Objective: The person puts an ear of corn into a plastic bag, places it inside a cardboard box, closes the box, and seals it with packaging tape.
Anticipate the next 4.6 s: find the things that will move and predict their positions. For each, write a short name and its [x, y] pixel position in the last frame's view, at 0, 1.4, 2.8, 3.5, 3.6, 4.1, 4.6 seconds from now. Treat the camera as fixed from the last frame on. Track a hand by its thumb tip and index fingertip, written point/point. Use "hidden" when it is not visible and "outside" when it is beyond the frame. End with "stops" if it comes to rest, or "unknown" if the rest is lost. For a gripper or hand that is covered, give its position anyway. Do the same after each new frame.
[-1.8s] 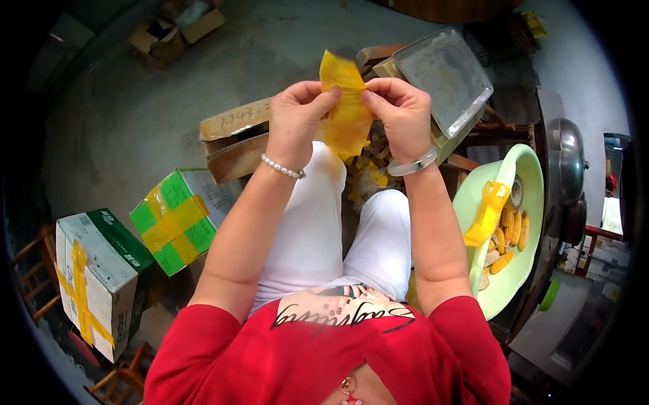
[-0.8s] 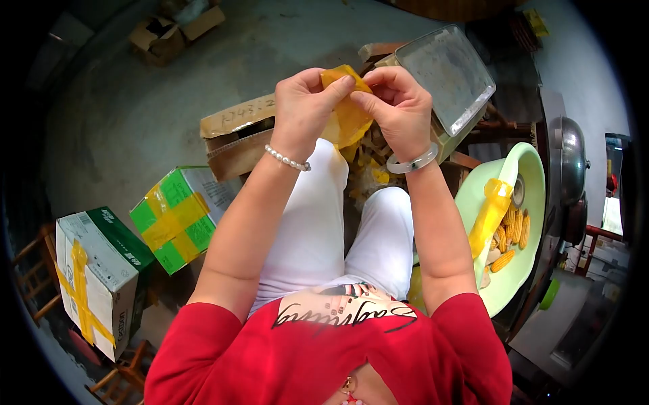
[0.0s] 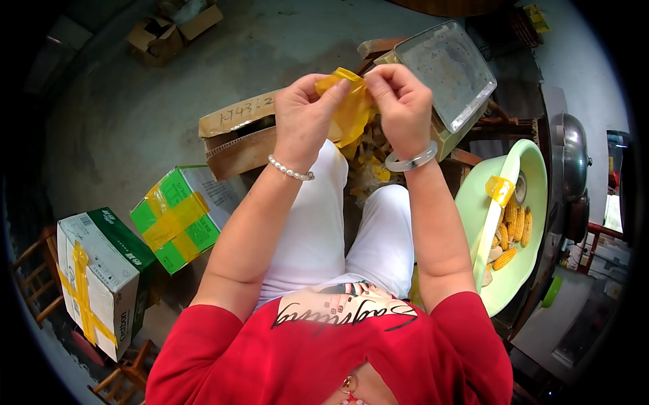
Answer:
strip of yellow packing tape: [348, 106] [354, 105] [312, 92] [285, 112] [289, 112] [291, 118] [282, 108]
left hand: [345, 81]/[343, 82] [357, 98]/[358, 91] [274, 54]/[277, 57] [175, 91]/[179, 95] [169, 95]/[172, 97] [173, 101]/[176, 105] [176, 94]/[177, 98]
right hand: [370, 79]/[368, 79] [379, 80]/[375, 84] [323, 85]/[318, 88] [383, 131]/[380, 128] [387, 130]/[385, 128] [393, 130]/[396, 132] [388, 120]/[387, 118]

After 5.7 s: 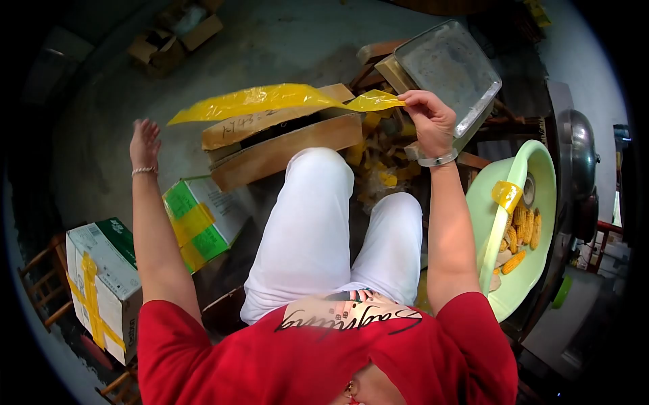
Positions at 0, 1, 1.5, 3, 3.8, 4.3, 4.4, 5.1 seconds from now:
strip of yellow packing tape: [284, 96] [347, 97] [348, 99] [353, 78] [356, 107] [358, 115] [355, 114] [338, 132]
left hand: [139, 120]/[149, 120] [351, 81]/[350, 86] [346, 75]/[345, 77] [344, 99]/[343, 96] [330, 92]/[329, 82] [338, 114]/[335, 113] [331, 112]/[329, 112] [327, 122]/[328, 119]
right hand: [409, 103]/[408, 102] [365, 100]/[364, 87] [370, 95]/[367, 83] [364, 109]/[351, 88] [379, 111]/[367, 94] [425, 73]/[419, 67] [432, 66]/[428, 62] [370, 124]/[354, 88]

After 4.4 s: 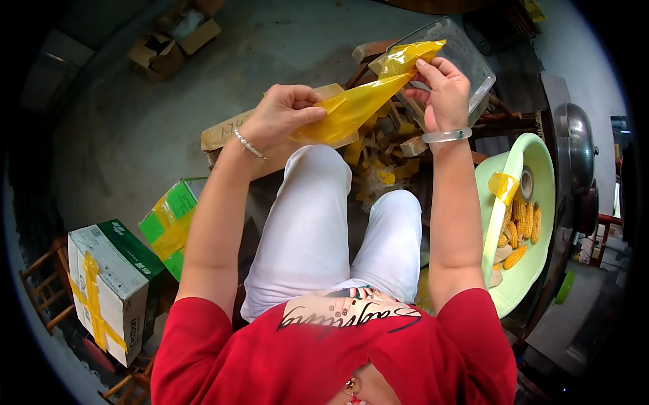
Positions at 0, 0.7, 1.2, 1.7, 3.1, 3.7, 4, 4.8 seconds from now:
strip of yellow packing tape: [347, 109] [330, 126] [346, 110] [345, 86] [354, 113] [343, 107] [343, 113] [350, 136]
left hand: [323, 108]/[322, 108] [319, 117]/[321, 115] [331, 100]/[327, 96] [340, 114]/[337, 109] [328, 115]/[322, 108] [336, 124]/[334, 118] [324, 122]/[322, 118] [331, 128]/[326, 120]
right hand: [420, 59]/[416, 57] [361, 116]/[344, 83] [359, 108]/[360, 105] [350, 121]/[353, 112] [371, 108]/[365, 106] [348, 125]/[345, 121] [350, 128]/[349, 122] [376, 142]/[371, 133]

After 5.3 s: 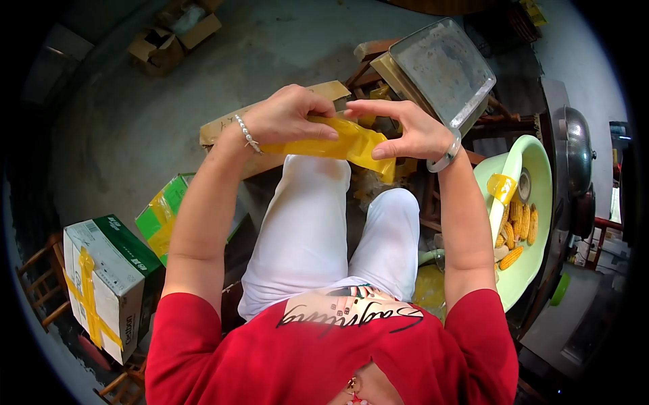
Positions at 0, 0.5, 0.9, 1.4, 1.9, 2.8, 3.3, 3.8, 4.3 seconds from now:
strip of yellow packing tape: [335, 140] [332, 131] [293, 137] [279, 88] [262, 115] [267, 131] [236, 127] [255, 108] [267, 102]
left hand: [330, 135]/[327, 124] [311, 133]/[304, 121] [222, 151]/[217, 141] [174, 126]/[163, 121] [169, 155]/[165, 151] [162, 165]/[159, 171] [156, 155]/[154, 158] [185, 156]/[183, 153] [196, 146]/[202, 138]
right hand: [372, 154]/[352, 107] [381, 128]/[388, 129] [390, 124]/[396, 122] [475, 74]/[469, 68] [381, 86]/[385, 78] [398, 99]/[394, 96] [399, 92]/[392, 89] [295, 90]/[273, 85] [339, 78]/[336, 78]

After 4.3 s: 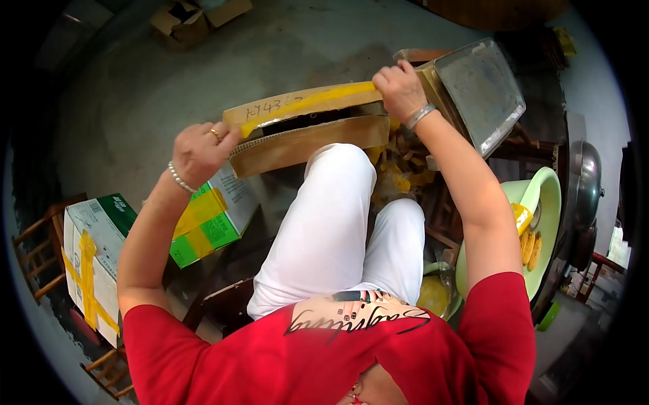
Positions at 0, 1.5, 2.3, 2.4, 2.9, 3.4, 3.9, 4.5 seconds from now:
strip of yellow packing tape: [309, 100] [303, 119] [308, 129] [303, 130] [310, 124] [309, 128] [311, 128] [306, 122]
left hand: [226, 138]/[234, 131] [226, 139]/[230, 134] [217, 142]/[210, 128] [219, 132]/[213, 135] [216, 134]/[210, 136] [219, 130]/[217, 133] [214, 144]/[217, 146] [210, 141]/[215, 138]
right hand: [384, 85]/[381, 84] [368, 118]/[368, 117] [401, 107]/[415, 99] [394, 108]/[400, 113] [420, 107]/[421, 105] [415, 108]/[417, 108] [411, 106]/[411, 108] [400, 103]/[398, 102]

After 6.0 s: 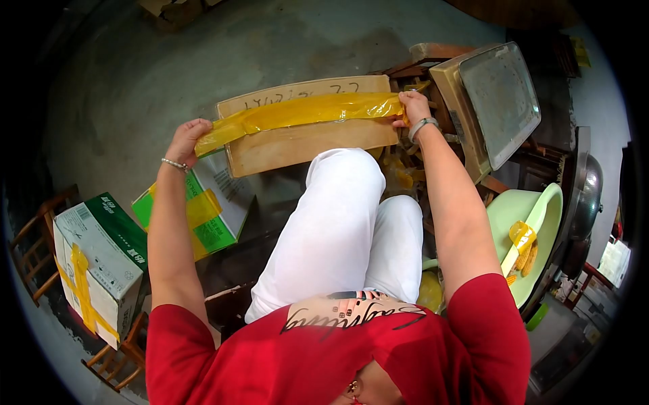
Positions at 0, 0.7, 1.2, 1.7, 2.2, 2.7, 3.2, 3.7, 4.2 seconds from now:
strip of yellow packing tape: [301, 110] [303, 120] [301, 119] [302, 119] [305, 119] [306, 119] [307, 120] [308, 120] [313, 118]
left hand: [209, 123]/[212, 127] [216, 135]/[215, 138] [211, 133]/[210, 137] [214, 131]/[213, 133] [221, 129]/[220, 127] [217, 128]/[211, 125] [232, 144]/[227, 142] [222, 140]/[219, 136] [283, 111]/[278, 89]

